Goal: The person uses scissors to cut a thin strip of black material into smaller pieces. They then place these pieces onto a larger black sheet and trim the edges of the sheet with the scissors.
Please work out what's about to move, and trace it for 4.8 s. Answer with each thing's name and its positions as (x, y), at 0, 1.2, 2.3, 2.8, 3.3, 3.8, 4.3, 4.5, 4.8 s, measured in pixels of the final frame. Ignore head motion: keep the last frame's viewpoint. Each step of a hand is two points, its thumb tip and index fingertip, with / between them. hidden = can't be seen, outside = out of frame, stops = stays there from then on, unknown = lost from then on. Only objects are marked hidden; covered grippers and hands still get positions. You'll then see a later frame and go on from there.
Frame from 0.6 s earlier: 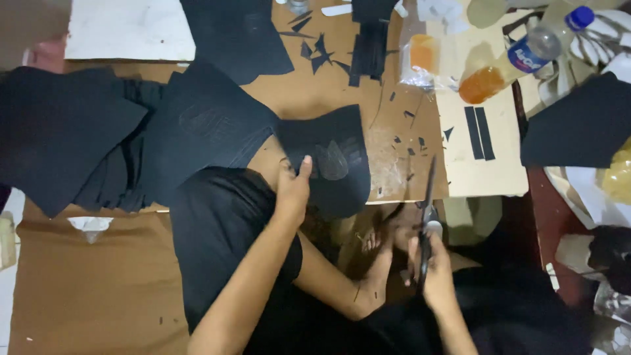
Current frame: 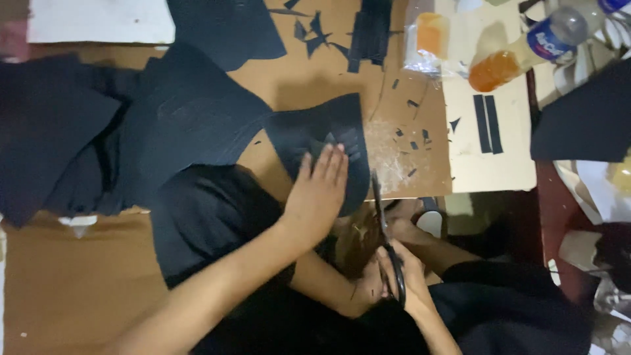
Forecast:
black-handled scissors: (385, 237) (366, 228) (431, 198) (416, 139) (375, 135) (400, 135) (437, 175) (387, 201) (381, 196)
left hand: (336, 188)/(345, 156) (344, 192)/(348, 156) (350, 185)/(353, 153) (377, 240)/(372, 232) (341, 156)/(345, 139) (353, 157)/(347, 130) (366, 190)/(358, 155) (343, 162)/(345, 133) (345, 171)/(346, 138)
right hand: (379, 249)/(386, 266) (352, 230)/(360, 237) (416, 206)/(416, 215) (387, 155)/(408, 159) (363, 157)/(384, 155) (390, 163)/(408, 154) (414, 184)/(429, 187) (384, 213)/(377, 224) (379, 205)/(375, 230)

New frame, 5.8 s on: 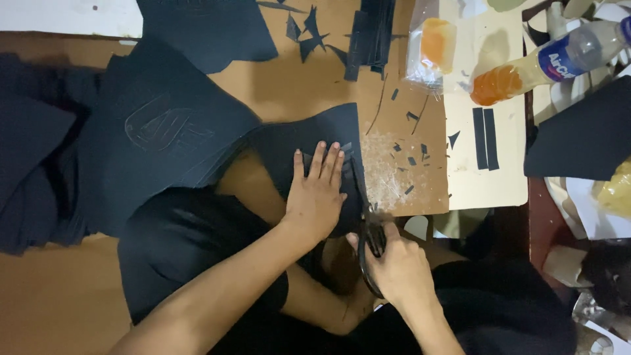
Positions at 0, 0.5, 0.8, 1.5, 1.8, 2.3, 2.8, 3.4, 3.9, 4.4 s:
black-handled scissors: (367, 225) (362, 230) (363, 226) (359, 227) (415, 198) (419, 159) (419, 165) stops
black sheet with winged emblem: (315, 166) (315, 165) (317, 164) (317, 165) (316, 166) (318, 168) (318, 174) (317, 175) (307, 184) (312, 186)
left hand: (344, 193)/(341, 153) (344, 192)/(341, 153) (343, 191)/(341, 152) (344, 192)/(343, 153) (344, 193)/(342, 153) (342, 165)/(350, 151) (320, 145)/(319, 123) (317, 139)/(320, 119) (280, 95)/(271, 66) (292, 104)/(286, 72)
right hand: (352, 237)/(378, 222) (350, 224)/(354, 250) (351, 221)/(356, 254) (346, 226)/(347, 243) (399, 209)/(405, 219) (415, 186)/(439, 172) (330, 200)/(348, 157) (360, 155)/(383, 101) (305, 157)/(334, 102) (406, 148)/(416, 90)

